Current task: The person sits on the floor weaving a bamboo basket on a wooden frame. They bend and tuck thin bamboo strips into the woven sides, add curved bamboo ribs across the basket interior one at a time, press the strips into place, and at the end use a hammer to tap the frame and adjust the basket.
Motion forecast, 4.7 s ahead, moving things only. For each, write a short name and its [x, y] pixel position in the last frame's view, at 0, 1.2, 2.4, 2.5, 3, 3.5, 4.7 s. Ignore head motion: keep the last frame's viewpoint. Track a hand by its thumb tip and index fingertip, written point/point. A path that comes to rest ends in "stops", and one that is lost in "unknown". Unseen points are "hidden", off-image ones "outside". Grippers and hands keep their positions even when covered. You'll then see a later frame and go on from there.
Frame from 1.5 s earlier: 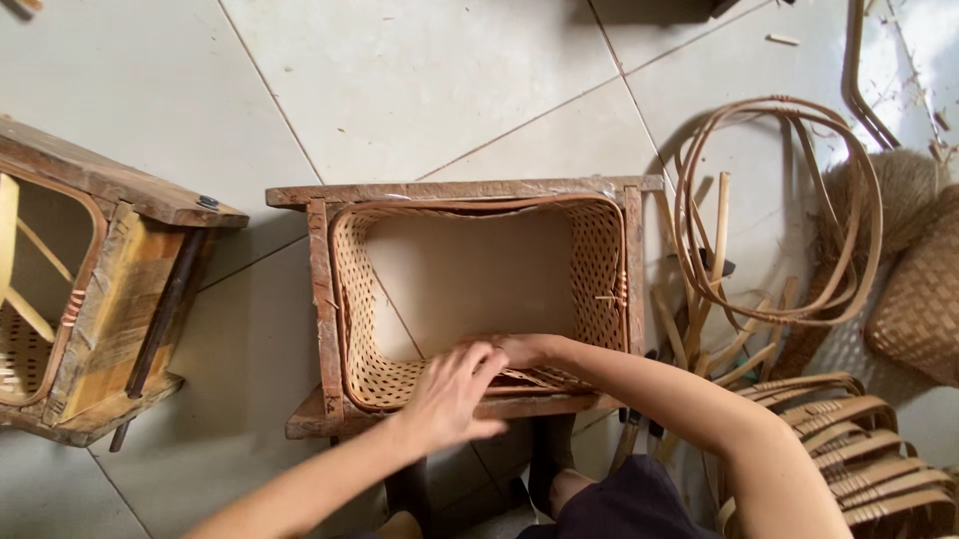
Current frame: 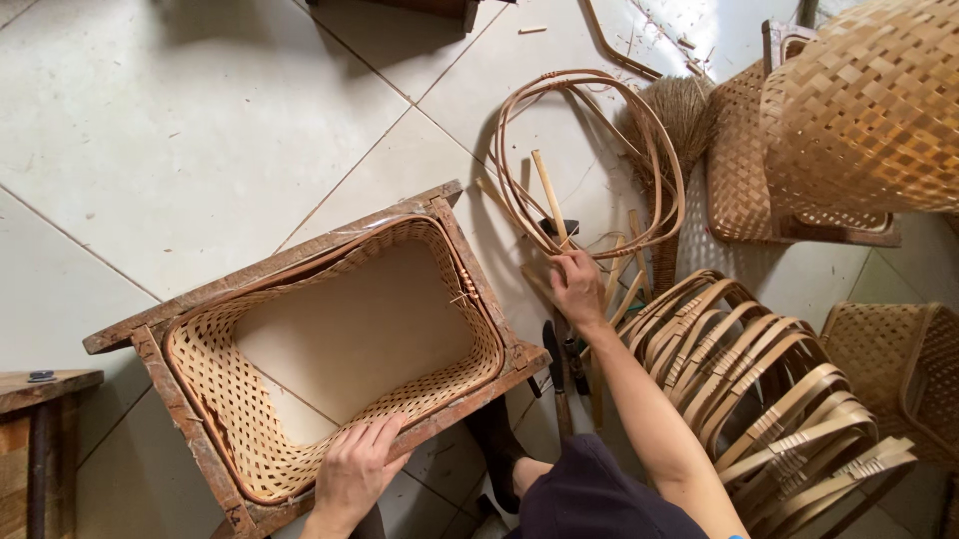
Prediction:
bent bamboo rim strip: [587, 165] [625, 114] [482, 189] [449, 277] [365, 303] [347, 343] [341, 350]
round bamboo hoop: [581, 162] [617, 103] [515, 147] stops
round bamboo hoop: [593, 169] [633, 120] [601, 147] stops
left hand: [407, 457]/[398, 412] [399, 446]/[387, 406] [278, 389]/[300, 357] [321, 401]/[334, 388] [391, 387]/[411, 376] [402, 394]/[417, 379] [458, 312]/[465, 285]
right hand: [550, 270]/[551, 260] [697, 213]/[695, 201] [534, 127]/[478, 129] [569, 74]/[487, 94] [448, 185]/[432, 176] [365, 253]/[364, 250] [444, 259]/[407, 244]

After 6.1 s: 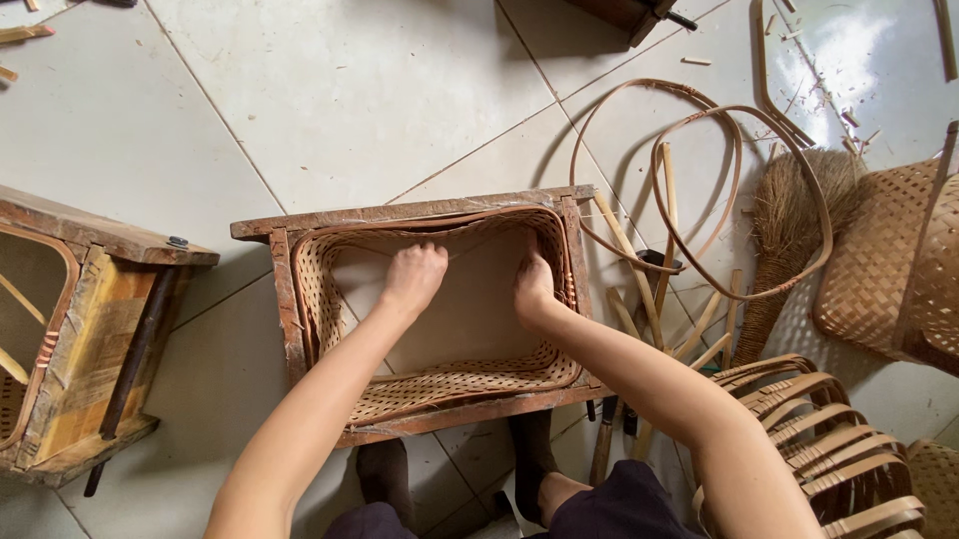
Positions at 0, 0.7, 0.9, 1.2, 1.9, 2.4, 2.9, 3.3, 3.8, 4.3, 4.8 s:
left hand: [430, 256]/[432, 260] [372, 381]/[373, 368] [371, 375]/[371, 367] [378, 364]/[374, 363] [453, 356]/[454, 349] [437, 367]/[457, 362] [426, 367]/[458, 358] [423, 370]/[458, 360] [423, 376]/[457, 367] [434, 371]/[465, 366] [421, 375]/[445, 368]
right hand: [533, 312]/[522, 273] [477, 363]/[442, 357] [456, 359]/[442, 344] [454, 329]/[447, 324] [539, 345]/[551, 344] [514, 362]/[492, 363] [503, 358]/[490, 364] [499, 360]/[494, 365] [498, 361]/[503, 366] [528, 358]/[544, 359] [487, 361]/[445, 359]

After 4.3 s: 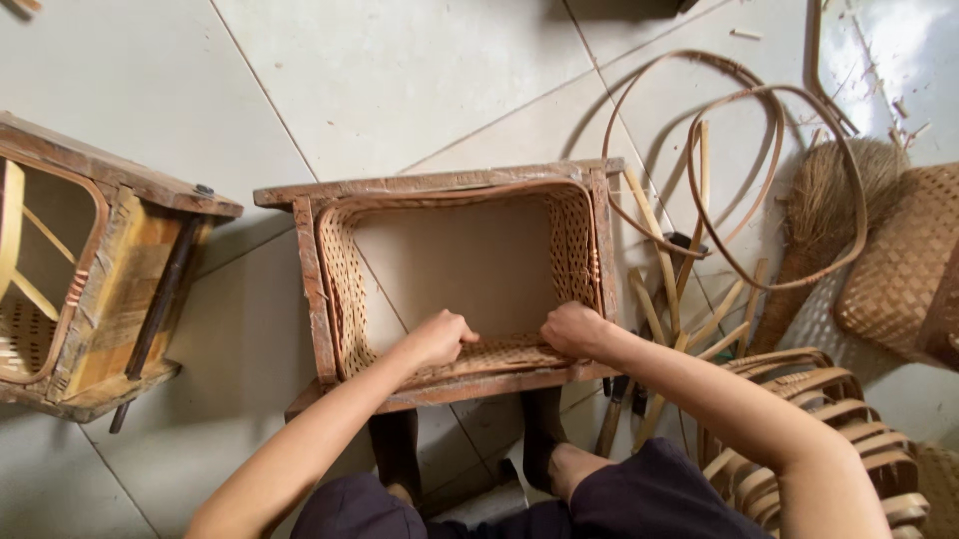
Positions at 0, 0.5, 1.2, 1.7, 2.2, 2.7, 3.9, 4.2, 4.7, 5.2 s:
left hand: [450, 341]/[479, 339] [436, 344]/[460, 340] [443, 348]/[458, 345] [432, 353]/[468, 344] [438, 357]/[480, 353] [365, 228]/[372, 211] [464, 384]/[465, 364] [457, 389]/[463, 368] [456, 390]/[463, 372] [474, 387]/[477, 372]
right hand: [544, 336]/[559, 338] [503, 336]/[462, 331] [474, 288]/[463, 270] [464, 192]/[450, 203] [468, 198]/[454, 205] [458, 219]/[443, 184] [491, 380]/[484, 359] [498, 391]/[481, 366] [494, 394]/[478, 370] [655, 310]/[653, 311]

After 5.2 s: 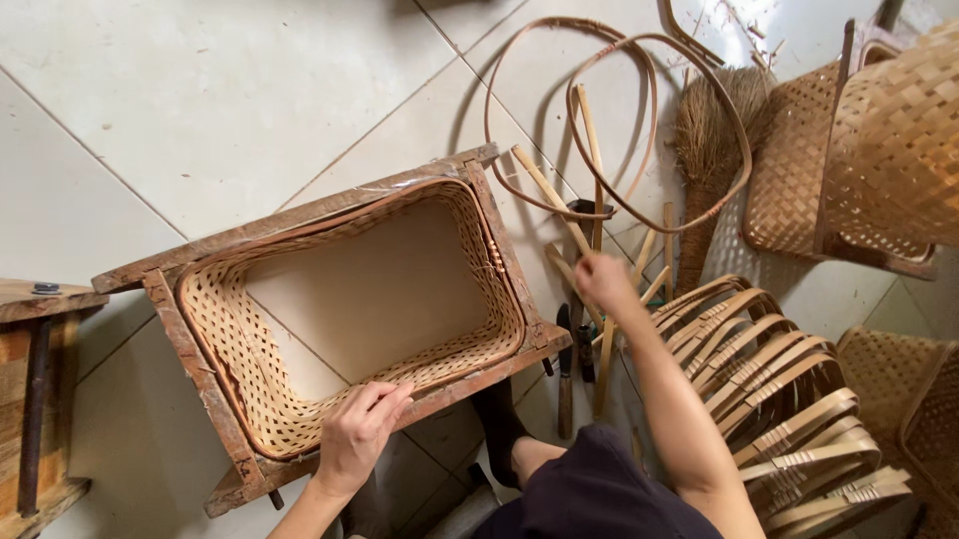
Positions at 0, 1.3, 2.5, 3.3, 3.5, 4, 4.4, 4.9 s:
wooden-handled knife: [565, 371] [626, 355] [651, 371] [600, 368] [599, 365] [563, 364] [566, 399] [566, 399]
left hand: [406, 400]/[406, 384] [407, 393]/[412, 375] [432, 412]/[411, 380] [423, 410]/[413, 379] [427, 410]/[415, 379] [420, 406]/[411, 371] [410, 410]/[402, 377] [396, 414]/[390, 381]
right hand: [576, 270]/[575, 272] [515, 363]/[505, 336] [567, 343]/[551, 321] [546, 327]/[551, 344] [550, 325]/[554, 343] [567, 314]/[566, 315] [559, 367]/[569, 343] [788, 534]/outside

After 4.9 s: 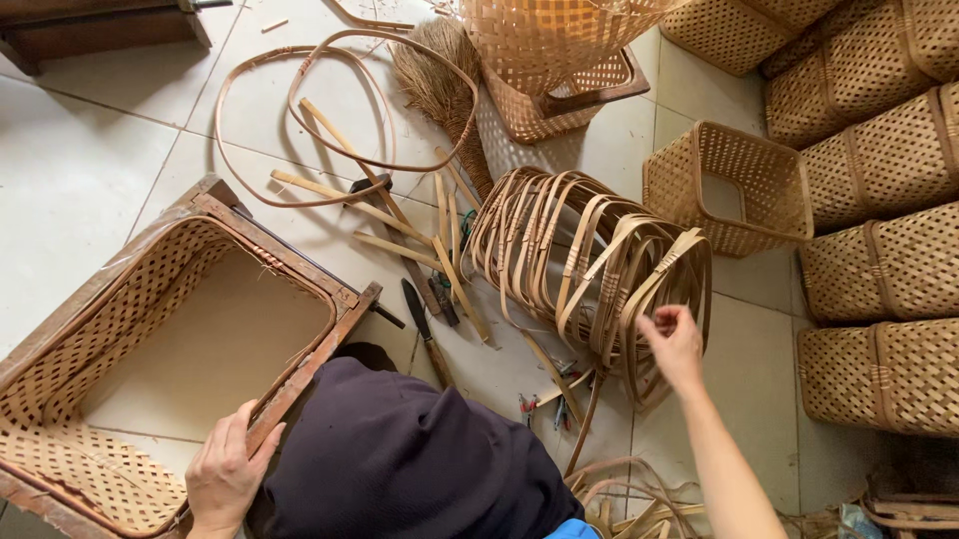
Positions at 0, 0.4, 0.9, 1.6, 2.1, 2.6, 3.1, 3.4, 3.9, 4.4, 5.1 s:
bent bamboo rim strip: [667, 314] [669, 316] [729, 293] [179, 264] [189, 300] [184, 306] [153, 298] [161, 302] [165, 309] [155, 319] [335, 148]
left hand: [276, 427]/[249, 402] [277, 427]/[249, 400] [284, 411]/[256, 384] [131, 438]/[142, 415] [177, 472]/[157, 461] [174, 476]/[156, 468] [211, 477]/[154, 473] [225, 473]/[171, 471] [220, 470]/[169, 467] [194, 506]/[155, 494] outside
right hand: [642, 315]/[661, 311] [620, 340]/[632, 329] [657, 293]/[674, 292] [238, 391]/[179, 409] [240, 421]/[190, 441] [236, 424]/[187, 443] [209, 434]/[184, 445] [205, 438]/[193, 444] [217, 439]/[196, 437] [255, 375]/[234, 369] [337, 212]/[329, 197]

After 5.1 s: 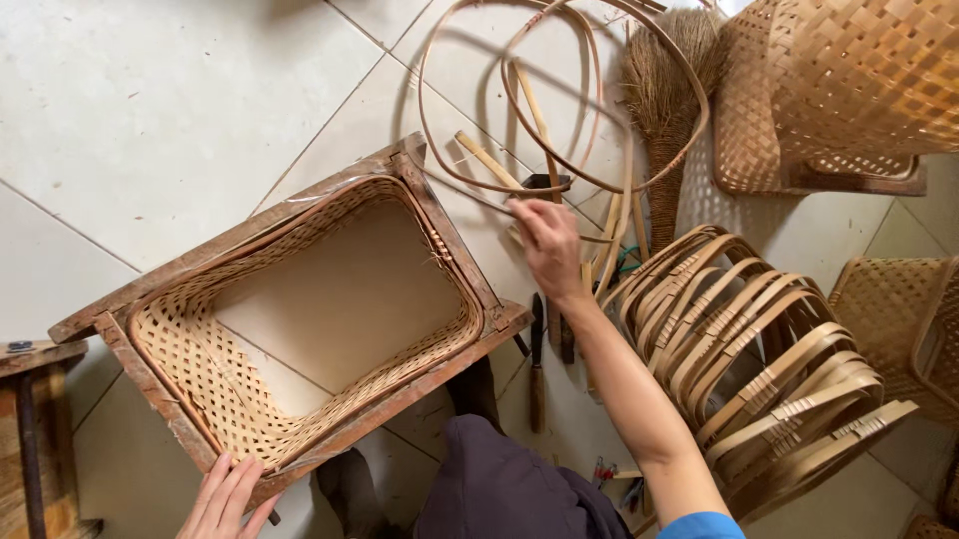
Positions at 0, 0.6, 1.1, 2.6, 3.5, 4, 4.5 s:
wooden-handled knife: [536, 364] [534, 334] [701, 469] [356, 438] [333, 483] [307, 366] [155, 384]
bent bamboo rim strip: [547, 157] [514, 143] stops
left hand: [273, 500]/[260, 463] [292, 458]/[251, 421] [174, 452]/[171, 460] [270, 455]/[265, 430] [270, 456]/[267, 430] [283, 423]/[186, 404] [260, 409]/[234, 408]
right hand: [513, 223]/[513, 204] [529, 324]/[539, 295] [715, 255]/[712, 228] [299, 441]/[297, 411] [316, 461]/[281, 422] [292, 394]/[264, 388] [233, 408]/[233, 394]

